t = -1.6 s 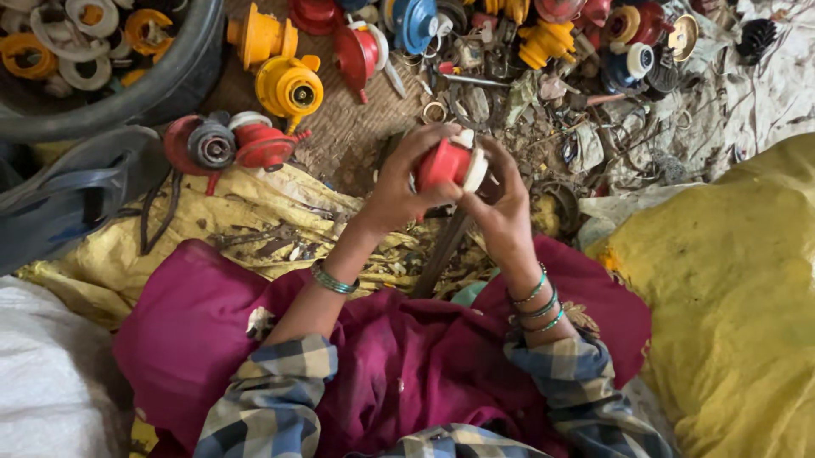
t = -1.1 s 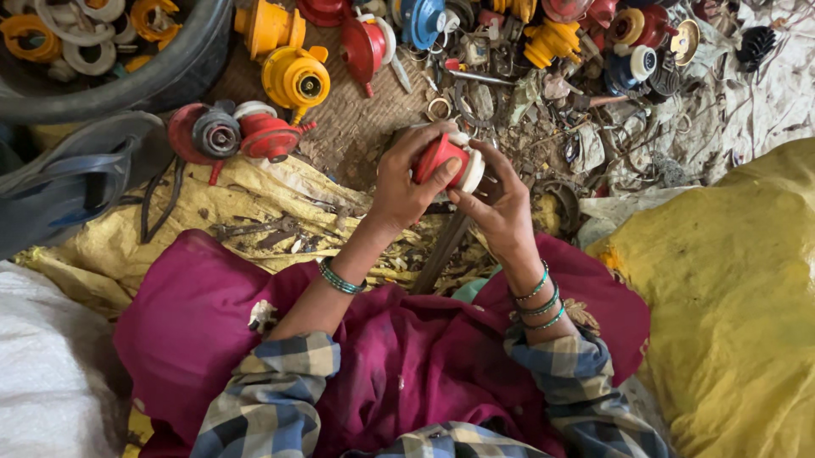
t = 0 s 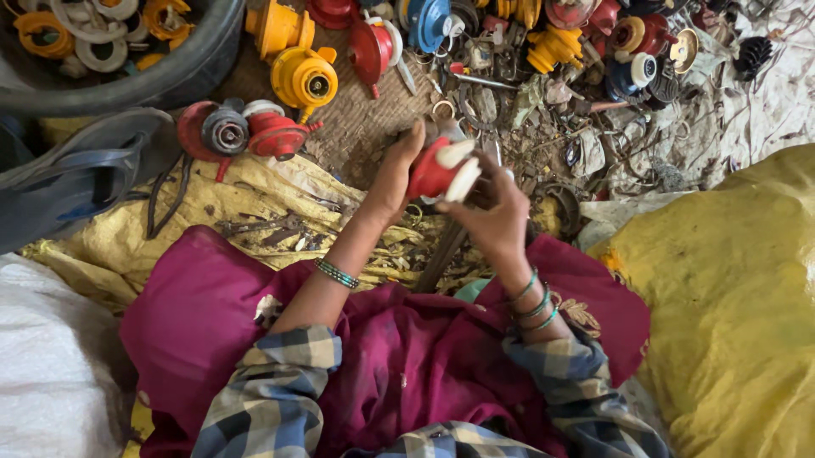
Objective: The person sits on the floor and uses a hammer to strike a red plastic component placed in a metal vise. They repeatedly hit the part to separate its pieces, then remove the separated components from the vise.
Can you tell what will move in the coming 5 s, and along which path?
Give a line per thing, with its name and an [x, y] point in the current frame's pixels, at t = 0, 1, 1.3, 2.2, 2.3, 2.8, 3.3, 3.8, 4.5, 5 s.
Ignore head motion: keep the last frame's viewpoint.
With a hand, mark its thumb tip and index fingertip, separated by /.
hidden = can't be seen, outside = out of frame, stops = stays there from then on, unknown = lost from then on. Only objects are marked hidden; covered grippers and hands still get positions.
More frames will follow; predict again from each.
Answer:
red gas regulator with white collar: [442, 170] [422, 186] [430, 192] [455, 175] [456, 174] [453, 170] [439, 168] [442, 179] [459, 176] [433, 156]
left hand: [420, 130]/[451, 129] [409, 143]/[433, 153] [438, 161]/[448, 139] [463, 192]/[467, 148] [465, 191]/[466, 147] [473, 198]/[472, 134] [458, 169]/[456, 131] [397, 121]/[430, 92] [427, 141]/[463, 152] [404, 132]/[423, 131]
right hand: [439, 204]/[474, 153] [440, 226]/[450, 173] [426, 230]/[450, 176] [445, 203]/[451, 170] [445, 204]/[449, 170] [449, 206]/[462, 169] [446, 212]/[458, 165] [443, 214]/[442, 179] [456, 208]/[465, 167] [459, 213]/[481, 153]

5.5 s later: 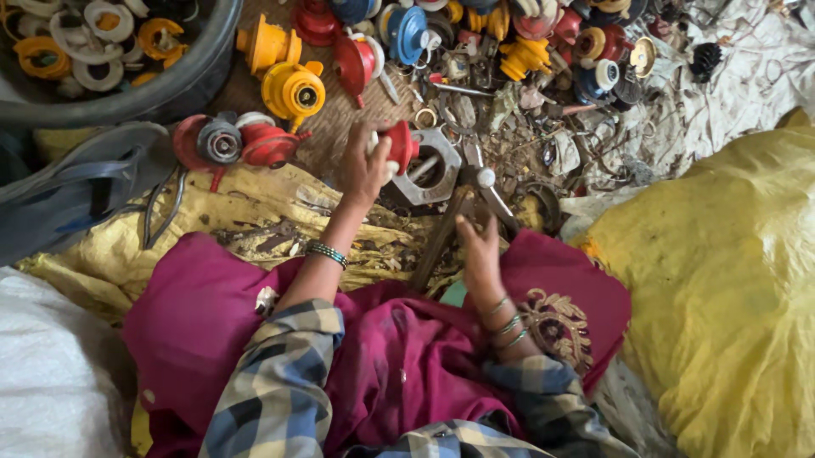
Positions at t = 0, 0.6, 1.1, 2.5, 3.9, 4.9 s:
red gas regulator with white collar: [395, 149] [395, 156] [400, 160] stops
hammer with wooden handle: [443, 234] [457, 216] [470, 213] [481, 199] [490, 188] [539, 192]
left hand: [381, 138]/[383, 128] [386, 130]/[386, 136] [386, 136]/[381, 144] [391, 140]/[391, 148] [381, 136]/[381, 139] [383, 136]/[382, 140]
right hand: [460, 218]/[472, 203] [444, 224]/[440, 225] [459, 216]/[460, 216] [487, 242]/[507, 221] [470, 231]/[485, 223] [518, 235]/[527, 216]

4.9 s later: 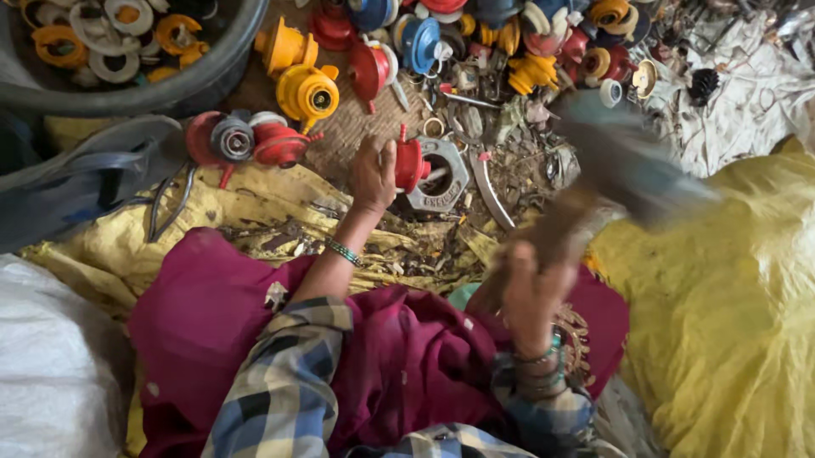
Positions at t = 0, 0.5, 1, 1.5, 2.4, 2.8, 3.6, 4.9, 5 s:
red gas regulator with white collar: [407, 164] [405, 163] [404, 162] [408, 163] [403, 161] [403, 160] [392, 152] [395, 161] [391, 161]
hammer with wooden handle: [586, 197] [492, 202] [439, 205] [531, 209] [505, 198] [458, 195] [448, 211] [487, 206] [488, 207]
left hand: [389, 142]/[388, 146] [389, 140]/[386, 146] [392, 142]/[390, 142] [391, 143]/[390, 149] [387, 136]/[385, 136] [381, 136]/[384, 141] [383, 132]/[380, 136] [375, 126]/[390, 148] [372, 127]/[388, 154]
right hand: [520, 245]/[529, 227] [475, 243]/[485, 233] [438, 244]/[455, 232] [474, 246]/[492, 234] [484, 249]/[488, 236] [452, 236]/[468, 227] [446, 246]/[457, 240] [471, 213]/[472, 218] [470, 214]/[472, 219]

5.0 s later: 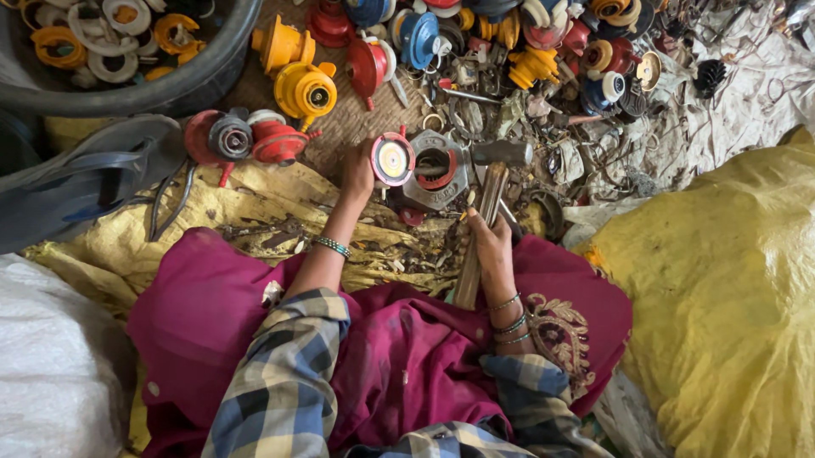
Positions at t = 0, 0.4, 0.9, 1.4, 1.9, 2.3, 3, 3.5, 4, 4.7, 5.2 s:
red gas regulator with white collar: [391, 159] [395, 170] [399, 173] [391, 194] [384, 192] [388, 176] [385, 158] [398, 159] [406, 163] stops
hammer with wooden handle: [489, 204] [490, 208] [482, 204] [460, 197] [464, 203] [469, 203] [470, 200] [481, 194] [470, 202] [506, 207] [504, 208]
left hand: [372, 125]/[388, 152] [388, 141]/[393, 147] [390, 141]/[385, 150] [370, 148]/[368, 160] [361, 199]/[374, 162] [378, 187]/[376, 158] [370, 128]/[381, 141] [383, 135]/[381, 140] [393, 137]/[390, 142] stops
right hand: [471, 211]/[473, 216] [473, 212]/[472, 217] [463, 216]/[466, 219] [444, 219]/[450, 219] [447, 207]/[449, 212] [450, 211]/[452, 215] [452, 211]/[455, 215] [458, 236]/[472, 225] [454, 246]/[478, 231] [468, 250]/[493, 236] [466, 252]/[494, 235]

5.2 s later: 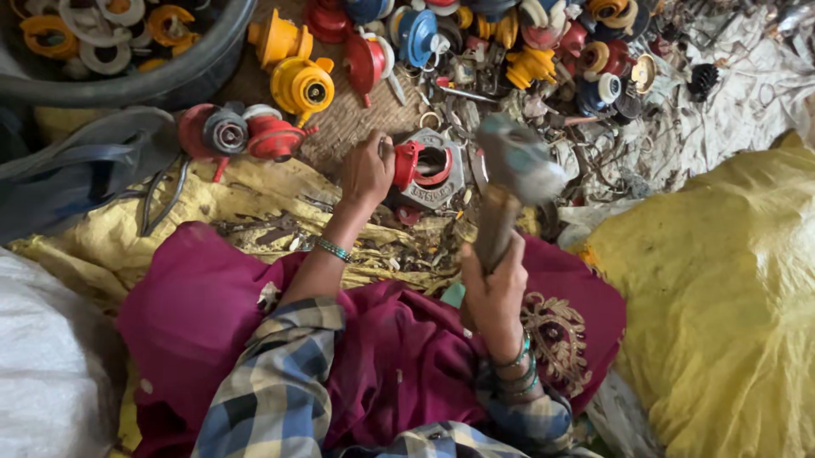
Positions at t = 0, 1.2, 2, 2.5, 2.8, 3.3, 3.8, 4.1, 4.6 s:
red gas regulator with white collar: [404, 165] [376, 162] [361, 188] stops
hammer with wooden handle: [502, 207] [502, 232] [461, 241] stops
broken red ring-shaped cover: [432, 167] [432, 167] [432, 167] [432, 167] [432, 167] [432, 167] [435, 176] [438, 172] [455, 137]
left hand: [389, 139]/[384, 142] [358, 111]/[369, 124] [417, 180]/[407, 149] [425, 181]/[426, 153] [420, 188]/[424, 157] [406, 169]/[413, 158] [418, 159]/[414, 153] [412, 159]/[407, 154] [417, 150]/[413, 146]
right hand: [463, 251]/[490, 235] [491, 224]/[486, 228] [524, 157]/[514, 146] [479, 155]/[482, 140] [477, 158]/[483, 144] [455, 171]/[452, 150] [447, 180]/[439, 175] [451, 178]/[444, 176] [460, 165]/[460, 155]

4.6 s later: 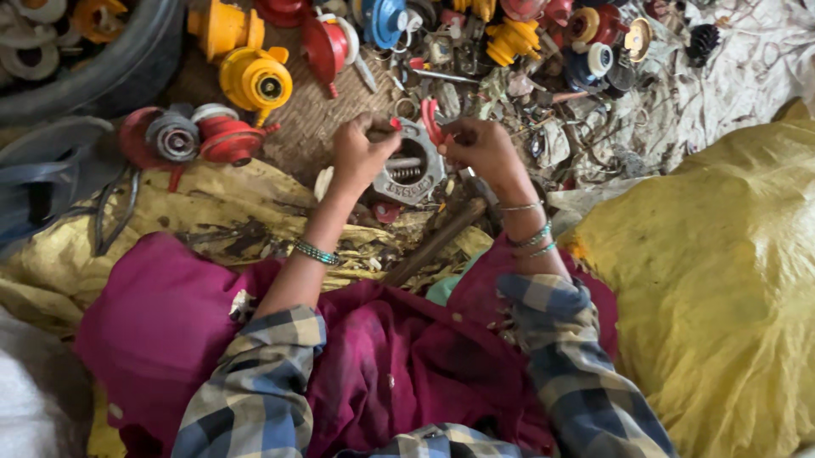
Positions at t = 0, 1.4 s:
broken red ring-shaped cover: [432, 123] [317, 127]
left hand: [397, 136]/[393, 131] [292, 83]/[323, 94]
right hand: [443, 149]/[443, 138] [393, 201]/[419, 202]

